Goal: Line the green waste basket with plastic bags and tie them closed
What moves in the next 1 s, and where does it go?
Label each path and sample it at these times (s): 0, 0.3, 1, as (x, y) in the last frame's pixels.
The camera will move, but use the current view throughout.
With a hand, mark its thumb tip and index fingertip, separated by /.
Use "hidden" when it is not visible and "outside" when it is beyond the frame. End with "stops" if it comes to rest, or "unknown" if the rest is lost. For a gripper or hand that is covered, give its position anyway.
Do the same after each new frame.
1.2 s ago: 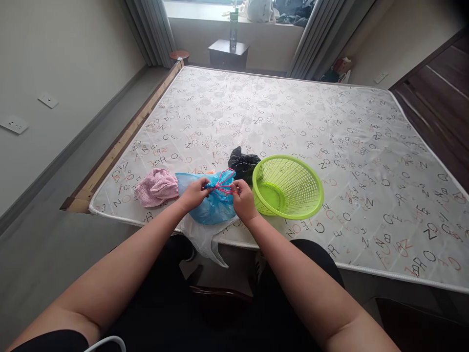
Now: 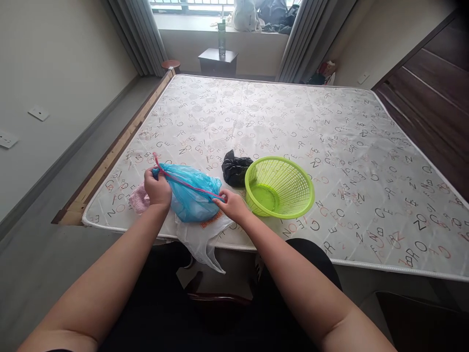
blue drawstring plastic bag: (192, 194) (195, 194) (201, 196)
right hand: (214, 199)/(219, 199) (222, 193)/(220, 194) (223, 193)/(222, 187)

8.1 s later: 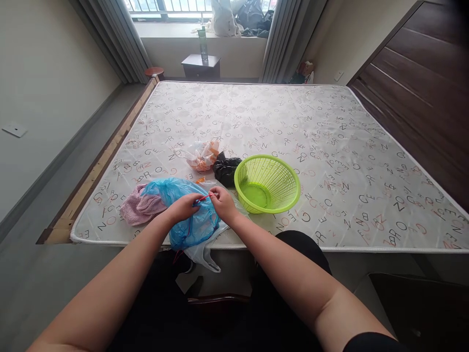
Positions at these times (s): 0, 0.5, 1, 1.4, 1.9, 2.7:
blue drawstring plastic bag: (189, 215) (191, 214) (197, 209) (195, 203) (191, 199) (193, 198)
left hand: (199, 207)/(206, 200) (196, 196)/(202, 189) (185, 193)/(186, 185) (170, 194)/(170, 188) (155, 187)/(155, 180) (181, 183)/(185, 183)
right hand: (210, 194)/(209, 195) (203, 207)/(206, 188) (220, 198)/(214, 194) (221, 192)/(217, 191) (214, 209)/(215, 199) (207, 213)/(209, 196)

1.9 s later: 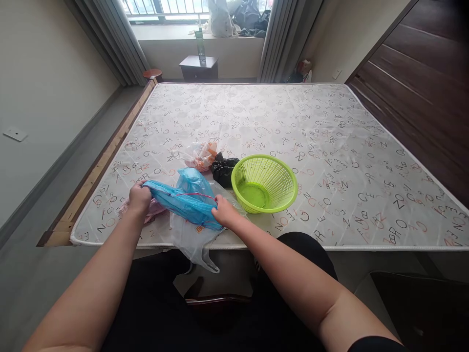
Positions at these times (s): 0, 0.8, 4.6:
blue drawstring plastic bag: (189, 199) (191, 199) (253, 184)
left hand: (153, 189)/(153, 182) (179, 184)/(182, 184) (231, 162)/(228, 162)
right hand: (212, 209)/(213, 200) (205, 213)/(208, 196) (286, 175)/(283, 175)

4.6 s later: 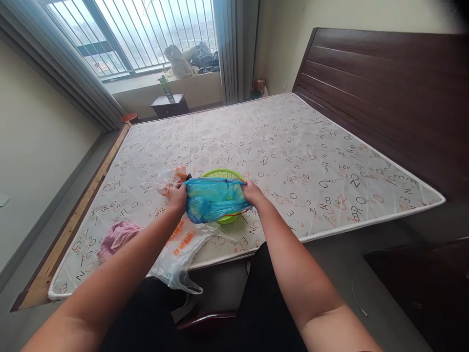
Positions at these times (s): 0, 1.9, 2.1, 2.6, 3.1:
blue drawstring plastic bag: (215, 198) (207, 232) (207, 229) (191, 220) (198, 222)
green waste basket: (222, 194) (207, 233) (207, 230) (191, 223) (196, 223)
left hand: (189, 184)/(189, 184) (185, 219)/(188, 220) (183, 217)/(186, 216) (195, 235)/(199, 230) (190, 226)/(194, 222)

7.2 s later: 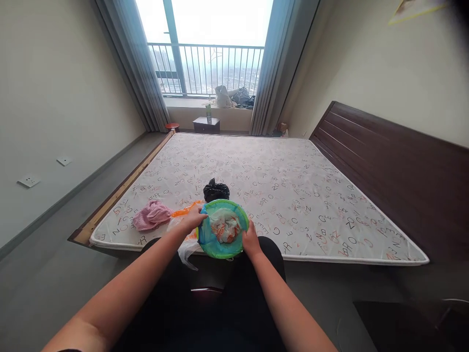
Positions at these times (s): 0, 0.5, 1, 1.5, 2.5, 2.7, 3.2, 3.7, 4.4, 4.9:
blue drawstring plastic bag: (221, 231) (238, 225) (235, 226) (225, 219) (230, 208) (229, 213) (230, 225) (231, 234) (239, 231) (235, 229)
green waste basket: (223, 229) (229, 225) (224, 216) stops
left hand: (209, 218)/(209, 216) (225, 232)/(229, 226) (222, 236)/(224, 227) (207, 199)/(204, 201) (202, 184)/(205, 177) (218, 188)/(220, 172) (226, 194)/(232, 211) (229, 208)/(226, 231) (235, 231)/(235, 214) (234, 226)/(237, 214)

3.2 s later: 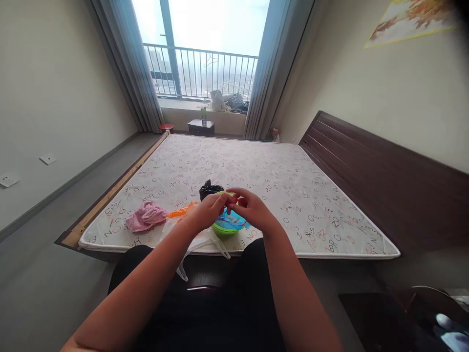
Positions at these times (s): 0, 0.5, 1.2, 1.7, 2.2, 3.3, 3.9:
left hand: (227, 192)/(231, 208) (230, 205)/(226, 227) (234, 227)/(234, 212) (233, 222)/(236, 212) unknown
right hand: (230, 206)/(226, 195) (228, 217)/(232, 224) (252, 196)/(254, 204) (252, 197)/(256, 205) (258, 195)/(258, 204) (226, 223)/(221, 217) (231, 212)/(229, 211)

